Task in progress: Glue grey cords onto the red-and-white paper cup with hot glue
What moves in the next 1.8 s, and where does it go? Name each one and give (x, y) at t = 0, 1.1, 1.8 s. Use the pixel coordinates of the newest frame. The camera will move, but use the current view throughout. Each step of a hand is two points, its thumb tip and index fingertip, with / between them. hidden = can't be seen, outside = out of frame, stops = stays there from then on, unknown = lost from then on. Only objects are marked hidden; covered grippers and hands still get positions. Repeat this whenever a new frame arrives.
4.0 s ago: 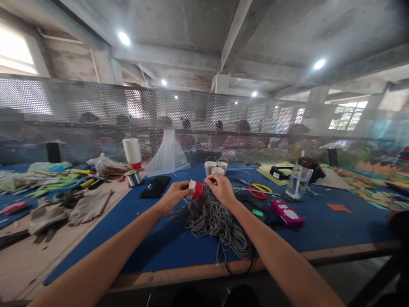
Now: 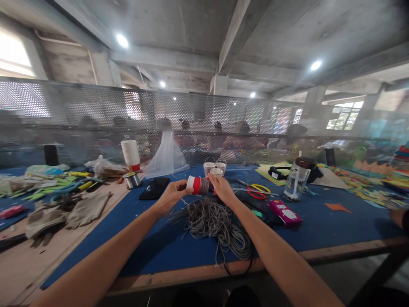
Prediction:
left hand: (195, 190)/(197, 186) (188, 182)/(191, 181) (187, 181)/(191, 181)
right hand: (210, 174)/(206, 182) (198, 192)/(200, 176) (199, 192)/(198, 176)

